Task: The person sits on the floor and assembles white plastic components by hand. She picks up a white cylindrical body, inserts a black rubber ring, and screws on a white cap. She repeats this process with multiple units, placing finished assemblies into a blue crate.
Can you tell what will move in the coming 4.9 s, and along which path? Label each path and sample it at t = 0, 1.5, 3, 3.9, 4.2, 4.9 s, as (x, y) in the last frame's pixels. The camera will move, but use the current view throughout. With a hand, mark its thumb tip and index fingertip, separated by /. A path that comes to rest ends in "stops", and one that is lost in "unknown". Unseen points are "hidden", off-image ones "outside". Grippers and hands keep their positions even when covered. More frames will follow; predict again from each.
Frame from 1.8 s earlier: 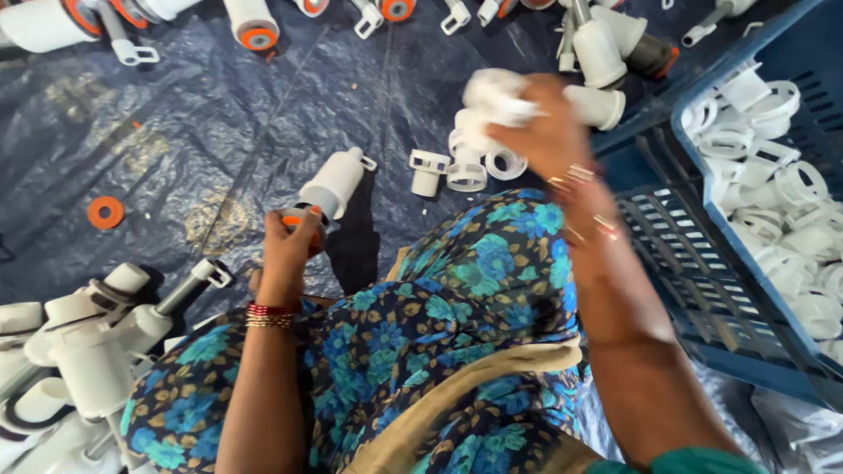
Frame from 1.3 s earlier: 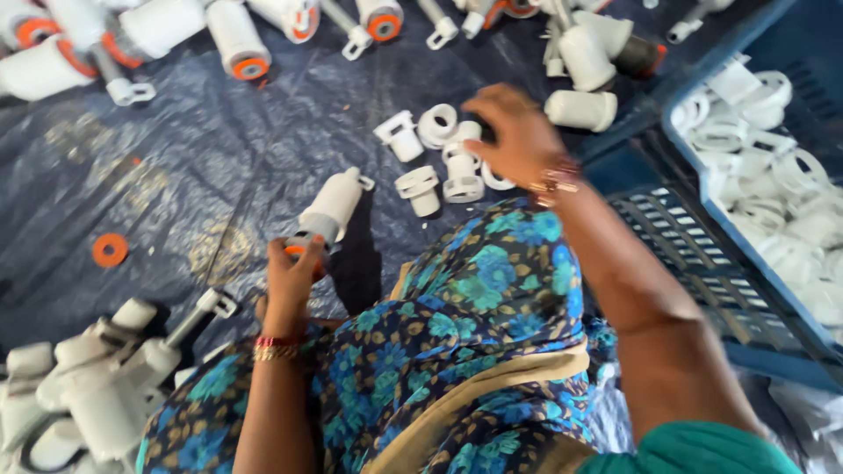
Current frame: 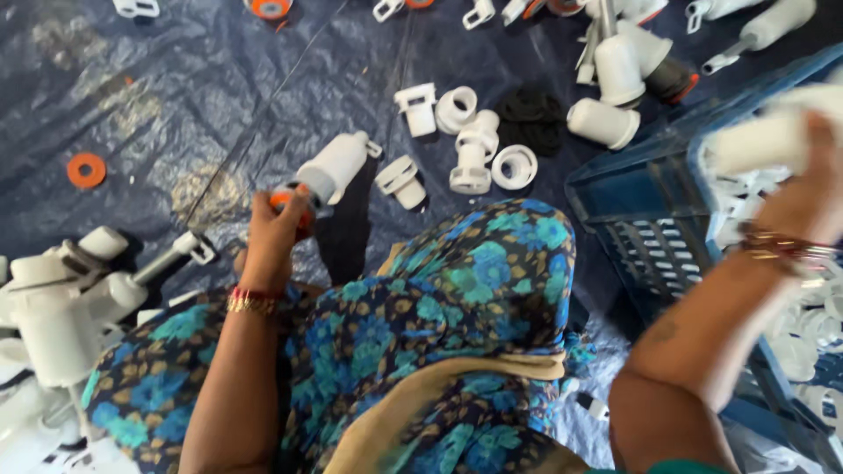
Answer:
white valve body with orange seal: (328, 174) (326, 176) (304, 153) (326, 153) (325, 162) (326, 150)
white slotted threaded cap: hidden (747, 176) (337, 181) (369, 192) (367, 223) (368, 201)
left hand: (302, 191)/(289, 195) (285, 192)/(282, 196) (309, 174)/(320, 158) (344, 193)/(338, 171) (362, 209)/(352, 190) (369, 206)/(347, 167)

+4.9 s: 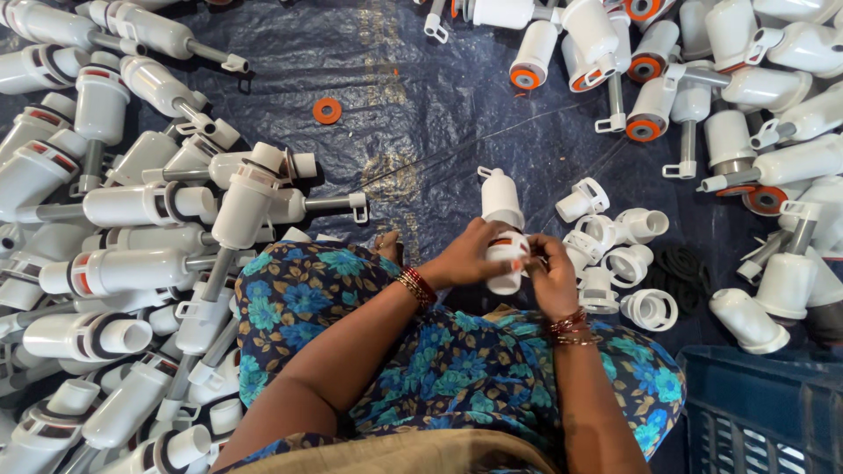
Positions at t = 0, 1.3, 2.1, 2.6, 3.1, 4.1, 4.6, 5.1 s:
white valve body with orange seal: (501, 205) (501, 198) (518, 237) (489, 239) (501, 252) (507, 277) (521, 264) (541, 259)
white slotted threaded cap: (506, 263) (507, 251) (473, 192) (451, 198) (471, 205) (489, 229) (504, 219) (517, 228)
left hand: (509, 268)/(507, 227) (519, 286)/(500, 222) (450, 183)/(489, 181) (470, 194)/(475, 184) (490, 220)/(495, 192) (526, 247)/(517, 214) (548, 241)/(536, 213) (588, 257)/(570, 217)
right hand: (524, 257)/(528, 241) (522, 250)/(524, 236) (502, 261)/(540, 220) (477, 264)/(506, 211) (480, 279)/(502, 224) (473, 302)/(494, 232) (482, 274)/(516, 225) (487, 277)/(521, 229)

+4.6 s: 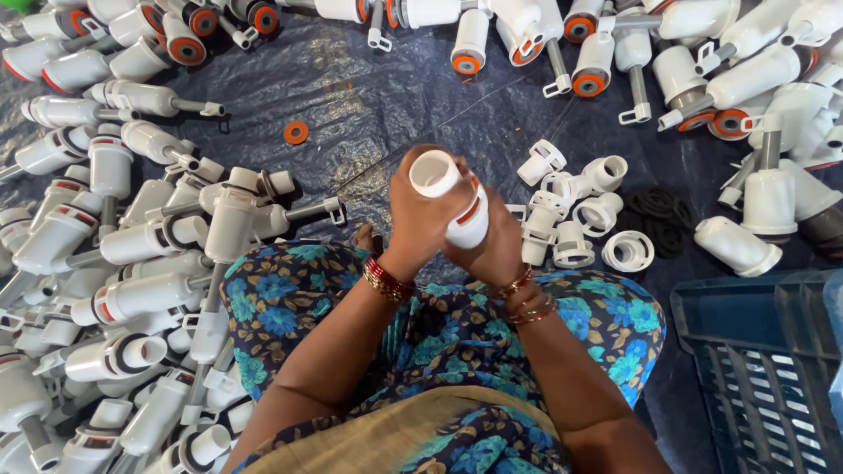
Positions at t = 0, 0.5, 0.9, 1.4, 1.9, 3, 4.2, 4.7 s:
white valve body with orange seal: (465, 219) (483, 210) (467, 212) (463, 237) (476, 261) (455, 291) (401, 247) (395, 249)
white slotted threaded cap: (440, 180) (454, 187) (435, 188) (430, 222) (440, 277) (413, 308) (363, 251) (361, 225)
white valve body with orange seal: (594, 61) (594, 61) (594, 61) (594, 61) (594, 61) (594, 61) hidden (599, 94)
left hand: (473, 186)/(459, 165) (500, 188)/(481, 158) (470, 194)/(453, 170) (472, 220)/(438, 194) (481, 273)/(464, 244) (447, 303)/(434, 273) (393, 251)/(379, 237) (385, 223)/(373, 213)
right hand: (440, 239)/(460, 187) (452, 244)/(474, 193) (439, 247)/(465, 196) (435, 239)/(460, 207) (447, 266)/(473, 240) (429, 313)/(434, 263) unknown

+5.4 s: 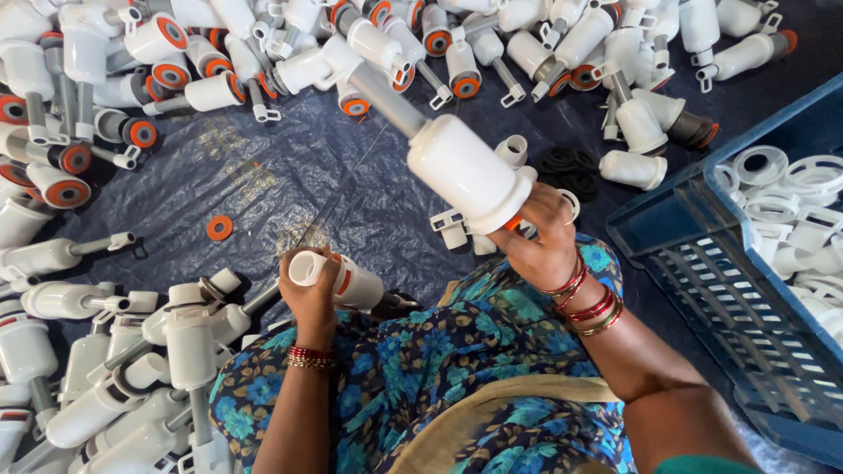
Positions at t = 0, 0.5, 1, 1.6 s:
white valve body with orange seal: (358, 287) (363, 275) (363, 260) (375, 265)
white slotted threaded cap: (317, 270) (318, 274) (324, 262) (359, 269)
white valve body with orange seal: (464, 167) (404, 145) (391, 116) (391, 116)
left hand: (332, 261)/(319, 251) (330, 259)/(315, 253) (334, 244)/(319, 240) (382, 260)/(363, 248)
right hand: (490, 227)/(490, 222) (393, 280)/(390, 215) (365, 287)/(358, 231) (384, 278)/(369, 236)

